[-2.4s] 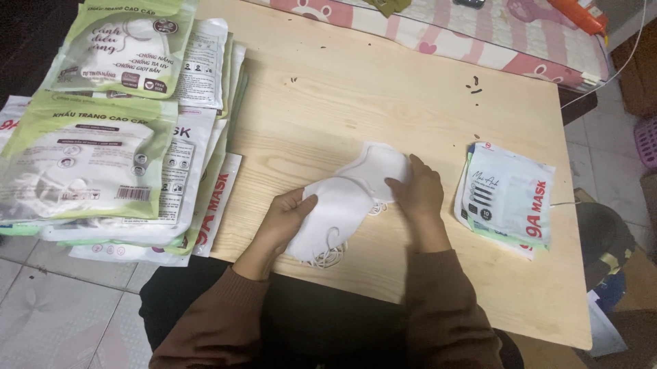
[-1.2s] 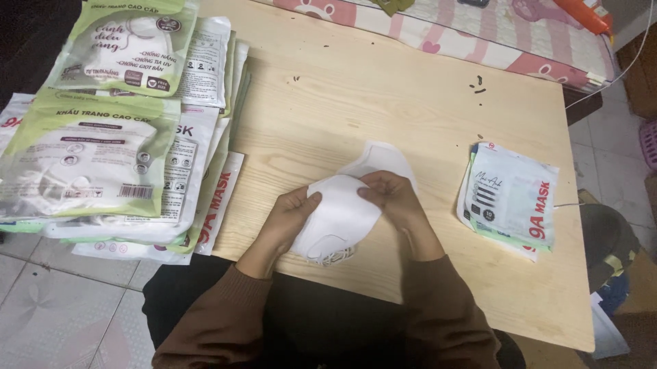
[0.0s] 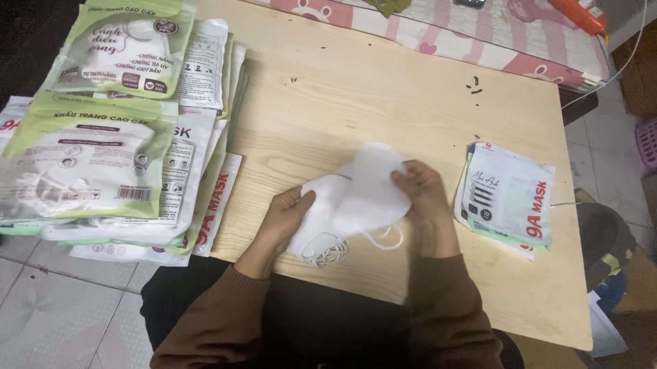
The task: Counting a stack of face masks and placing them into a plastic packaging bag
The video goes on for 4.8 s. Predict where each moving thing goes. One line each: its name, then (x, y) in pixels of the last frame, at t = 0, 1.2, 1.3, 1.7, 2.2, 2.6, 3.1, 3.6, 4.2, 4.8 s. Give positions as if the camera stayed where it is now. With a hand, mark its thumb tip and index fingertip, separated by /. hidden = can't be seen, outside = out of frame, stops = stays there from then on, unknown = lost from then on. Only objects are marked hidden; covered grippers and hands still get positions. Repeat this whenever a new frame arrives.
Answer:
white face mask: hidden (374, 170) (375, 170) (381, 188) (334, 210) hidden hidden hidden hidden hidden
white face mask: hidden hidden hidden hidden (379, 166) (379, 166) (387, 164) (385, 188) (336, 210) hidden
right hand: (392, 174)/(395, 166) (389, 184)/(405, 163) (394, 177)/(401, 163) (386, 183)/(397, 151) (350, 197)/(353, 167) (390, 181)/(409, 161) (404, 167)/(415, 152) (406, 172)/(411, 161) (349, 197)/(349, 187) (392, 182)/(411, 167)

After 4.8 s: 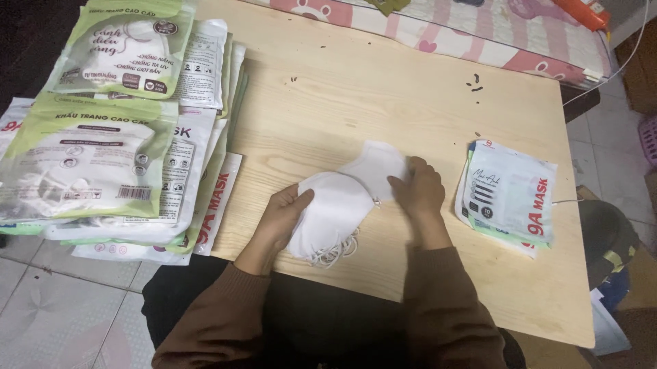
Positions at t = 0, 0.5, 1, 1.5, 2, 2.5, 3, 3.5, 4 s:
stack of white face masks: (330, 214) (324, 211) (330, 208) (332, 208) (319, 200) (340, 181) (344, 177) (343, 187) (347, 199)
white face mask: (377, 168) (398, 163) (336, 202) (347, 198) hidden hidden hidden hidden hidden
left hand: (314, 188)/(318, 186) (305, 188)/(309, 184) (309, 183)/(313, 180) (311, 185)/(314, 181) (298, 179)/(292, 171) (300, 170)/(312, 162) (307, 176)/(315, 168) (308, 176)/(315, 174) (302, 172)/(310, 166)
right hand: (392, 180)/(410, 165) (421, 158)/(430, 145) (350, 188)/(354, 179) (362, 180)/(363, 177) (351, 189)/(344, 164) (340, 202)/(348, 173) (338, 206)/(342, 179) (341, 202)/(345, 181) (359, 189)/(354, 184)

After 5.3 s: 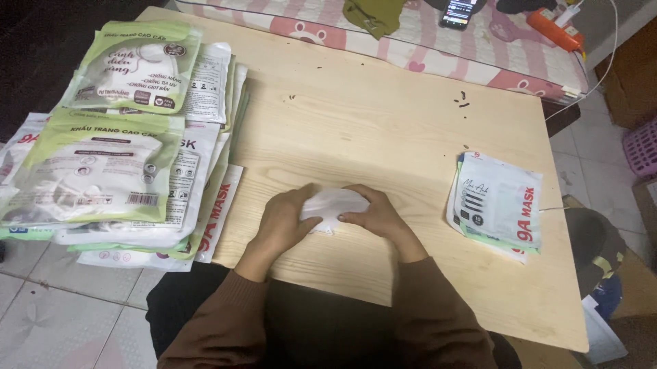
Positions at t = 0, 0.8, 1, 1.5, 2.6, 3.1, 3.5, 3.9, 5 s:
stack of white face masks: (334, 207) (330, 186) (335, 191) (333, 180) (318, 229) (317, 230) (316, 230) (317, 229) (314, 224)
left hand: (320, 219)/(315, 188) (342, 206)/(318, 185) (326, 210)/(322, 189) (335, 200)/(330, 189) (305, 186)/(329, 197) (303, 190)/(331, 207) (304, 188)/(325, 204) (301, 185)/(324, 202) (297, 182)/(323, 197)
right hand: (339, 221)/(341, 192) (345, 200)/(355, 173) (352, 204)/(367, 161) (337, 211)/(350, 178) (339, 223)/(323, 196) (333, 233)/(321, 198) (335, 229)/(325, 191) (330, 234)/(325, 215) (334, 223)/(322, 206)

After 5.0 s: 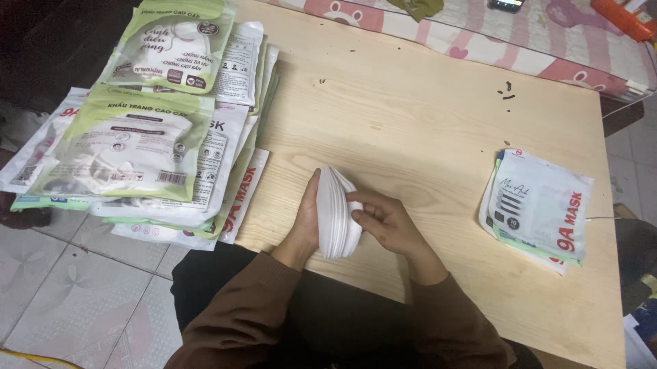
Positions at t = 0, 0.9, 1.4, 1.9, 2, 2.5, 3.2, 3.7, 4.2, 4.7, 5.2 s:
stack of white face masks: (337, 212) (338, 212) (338, 212) (338, 212) (338, 212) (338, 214) (338, 215) (338, 215) (339, 216) (340, 212) (353, 180)
left hand: (322, 169)/(348, 186) (320, 170)/(347, 183) (320, 168)/(346, 181) (321, 169)/(347, 180) (320, 168)/(347, 180) (321, 168)/(347, 179) (320, 170)/(337, 185) (319, 171)/(334, 185) (316, 172)/(328, 183) (328, 168)/(332, 177) (357, 198)/(357, 183)
right hand: (358, 213)/(347, 195) (353, 215)/(347, 193) (355, 210)/(345, 193) (352, 211)/(348, 178) (357, 210)/(352, 180) (355, 215)/(350, 190) (352, 215)/(348, 189) (357, 207)/(348, 191) (355, 214)/(349, 191) (351, 209)/(354, 173) (377, 190)/(388, 162)

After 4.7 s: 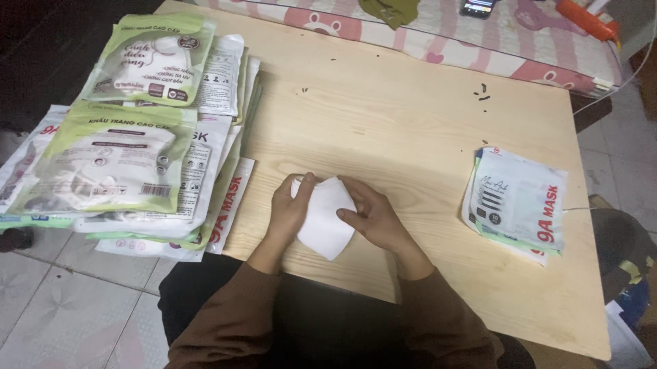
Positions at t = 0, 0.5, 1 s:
stack of white face masks: (326, 215) (338, 183) (344, 181)
left hand: (313, 172)/(317, 182) (342, 201)/(342, 186) (333, 211)/(330, 199)
right hand: (337, 212)/(338, 177) (361, 193)/(371, 164) (351, 204)/(355, 178)

